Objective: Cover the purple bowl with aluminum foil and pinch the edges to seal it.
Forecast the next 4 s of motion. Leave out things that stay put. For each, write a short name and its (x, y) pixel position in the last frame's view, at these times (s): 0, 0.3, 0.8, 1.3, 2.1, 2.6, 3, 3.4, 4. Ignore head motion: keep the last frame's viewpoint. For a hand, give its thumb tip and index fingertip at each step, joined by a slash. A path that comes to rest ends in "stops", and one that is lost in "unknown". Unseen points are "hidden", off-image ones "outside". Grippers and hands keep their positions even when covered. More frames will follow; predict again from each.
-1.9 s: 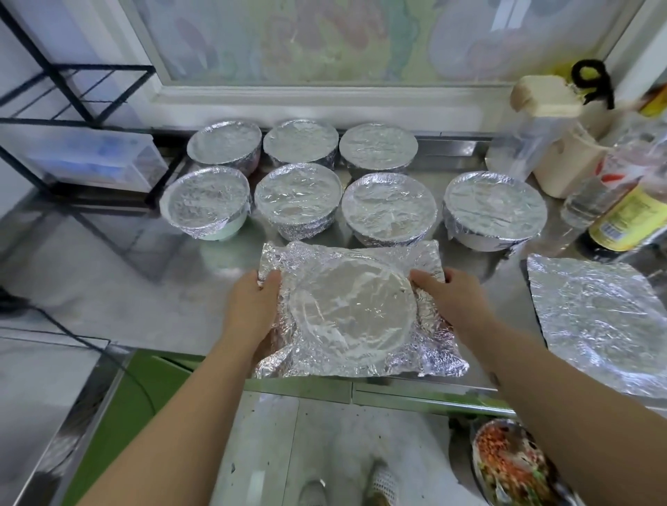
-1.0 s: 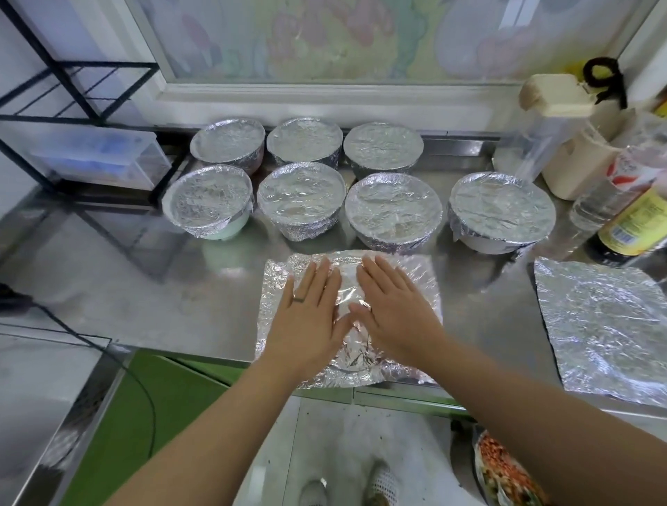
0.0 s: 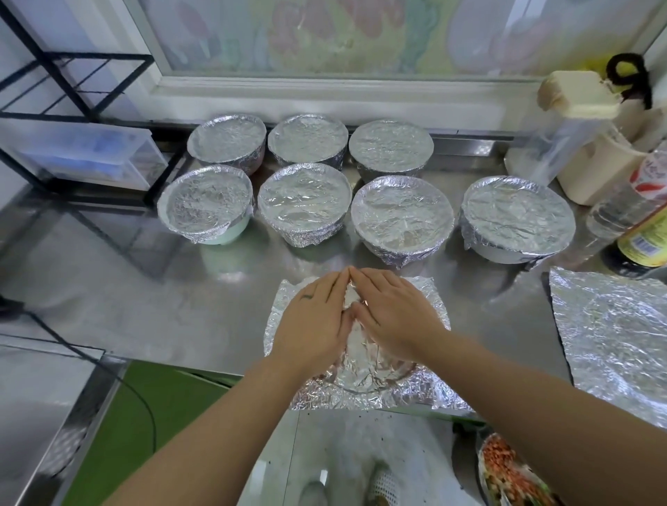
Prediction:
aluminum foil sheet: (356, 339) (358, 339) (356, 341) (360, 339) (363, 340) (361, 343) (363, 348) (364, 348) (369, 322)
left hand: (354, 304)/(343, 270) (350, 303)/(346, 268) (351, 317)/(336, 282) (316, 305)/(318, 289) (371, 394)/(343, 289) (359, 416)/(352, 297) (359, 415)/(356, 299) (361, 415)/(356, 298) (388, 355)/(341, 293)
right hand: (354, 302)/(353, 270) (353, 302)/(352, 268) (364, 322)/(365, 298) (394, 302)/(388, 284) (373, 394)/(366, 282) (377, 413)/(350, 296) (368, 416)/(342, 313) (370, 411)/(345, 314) (429, 311)/(404, 333)

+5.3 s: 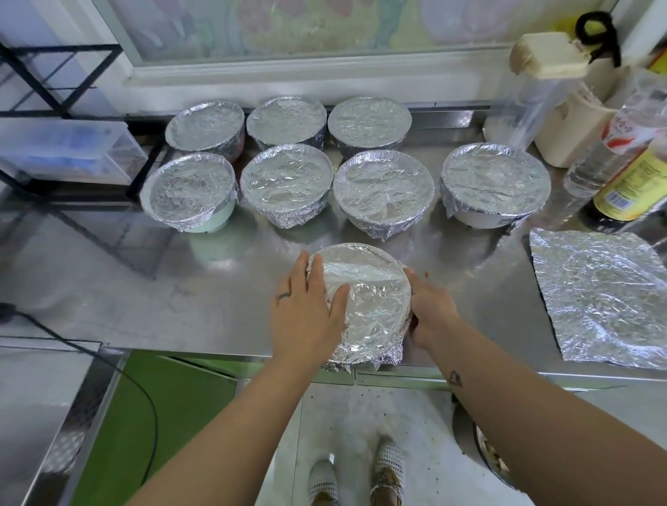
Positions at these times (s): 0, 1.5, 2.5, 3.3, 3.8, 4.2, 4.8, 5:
left hand: (342, 286)/(314, 255) (323, 265)/(310, 237) (321, 251)/(313, 281) (287, 278)/(287, 258) (301, 298)/(285, 280) (293, 298)/(311, 295) (309, 238)/(323, 233) (318, 245)/(336, 240)
right hand: (389, 272)/(387, 288) (377, 241)/(386, 268) (363, 251)/(373, 269) (403, 276)/(390, 286) (383, 250)/(366, 248) (384, 252)/(367, 256) (403, 259)/(398, 250) (406, 269)/(397, 254)

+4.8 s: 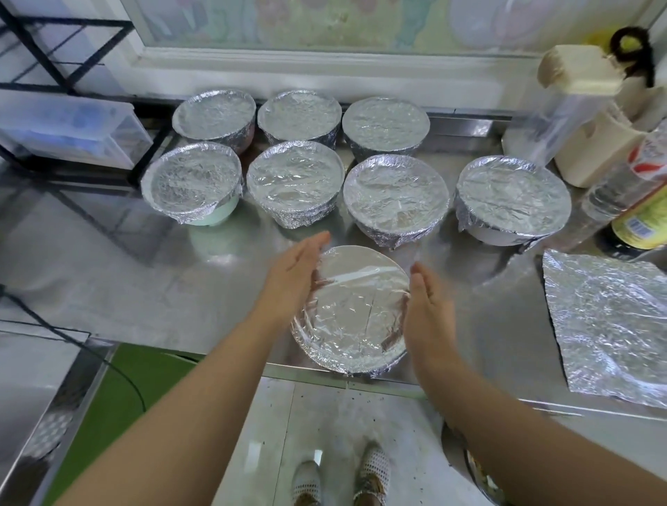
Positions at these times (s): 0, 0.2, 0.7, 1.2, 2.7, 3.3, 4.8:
left hand: (314, 243)/(329, 238) (324, 251)/(342, 246) (319, 256)/(314, 284) (307, 272)/(324, 262) (360, 383)/(334, 282) (356, 361)/(322, 287) (374, 354)/(321, 272)
right hand: (412, 273)/(406, 262) (413, 283)/(405, 266) (409, 282)/(397, 266) (365, 251)/(354, 262) (375, 268)/(394, 242) (353, 376)/(357, 290) (360, 358)/(369, 283)

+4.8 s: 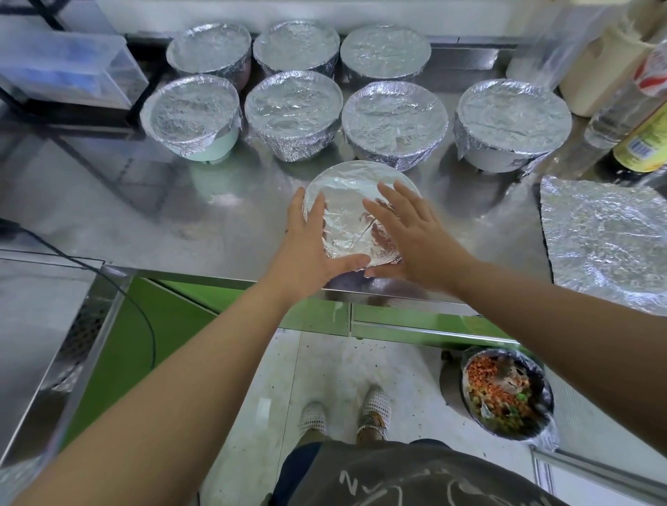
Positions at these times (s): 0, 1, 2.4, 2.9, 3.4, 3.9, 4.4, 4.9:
aluminum foil sheet: (357, 219) (348, 221) (375, 215) (376, 217) (374, 222) (360, 221) (352, 218) (351, 217)
purple bowl: (362, 232) (367, 258) (380, 256) (381, 255) (375, 257) (374, 261) (362, 260) (360, 259)
left hand: (371, 261)/(320, 196) (383, 285)/(346, 275) (342, 250)/(346, 249) unknown
right hand: (359, 269)/(367, 205) (329, 260)/(319, 177) (315, 228)/(331, 173) (314, 226)/(331, 172) (305, 218)/(337, 167) (331, 210)/(339, 164) (330, 214)/(346, 167) (325, 214)/(346, 169)

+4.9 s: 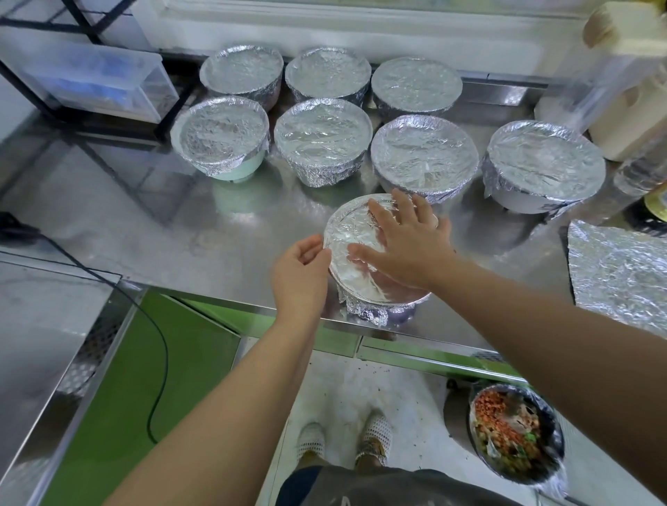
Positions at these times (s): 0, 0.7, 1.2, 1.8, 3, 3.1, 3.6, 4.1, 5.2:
purple bowl: (381, 294) (385, 305) (386, 306) (384, 305) (387, 307) (386, 309) stops
left hand: (329, 255)/(326, 241) (370, 312)/(340, 281) (338, 301)/(339, 293) (330, 286)/(330, 284) (319, 270)/(342, 261) (304, 263)/(348, 249) (279, 238)/(342, 235) (325, 230)/(356, 231) (319, 195)/(352, 213)
right hand: (350, 247)/(372, 201) (324, 268)/(328, 203) (326, 273)/(329, 206) (324, 273)/(330, 207) (321, 268)/(332, 206) (320, 269)/(331, 206) (319, 266)/(333, 206) stops

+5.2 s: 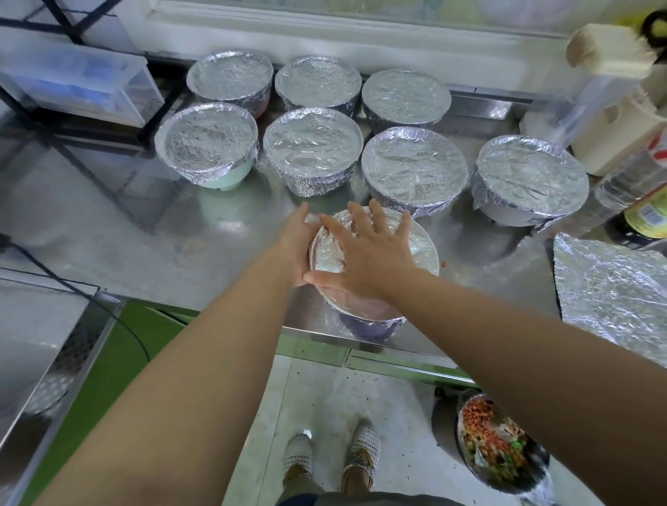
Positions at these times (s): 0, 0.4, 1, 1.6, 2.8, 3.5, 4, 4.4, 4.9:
aluminum foil sheet: (373, 265) (378, 286) (377, 289) (373, 290) (366, 287) stops
purple bowl: (372, 322) (380, 308) (378, 305) (372, 299) (368, 302) stops
left hand: (308, 205)/(342, 224) (313, 319)/(310, 304) (305, 277)/(340, 274) (325, 244)/(344, 237) (354, 344)/(311, 303) (305, 336)/(302, 322) (327, 351)/(309, 312) (318, 336)/(312, 350) (305, 327)/(306, 323)
right hand: (306, 275)/(324, 215) (345, 251)/(379, 225) (355, 252)/(359, 224) (382, 225)/(368, 230) (304, 298)/(329, 217) (300, 314)/(325, 222) stops

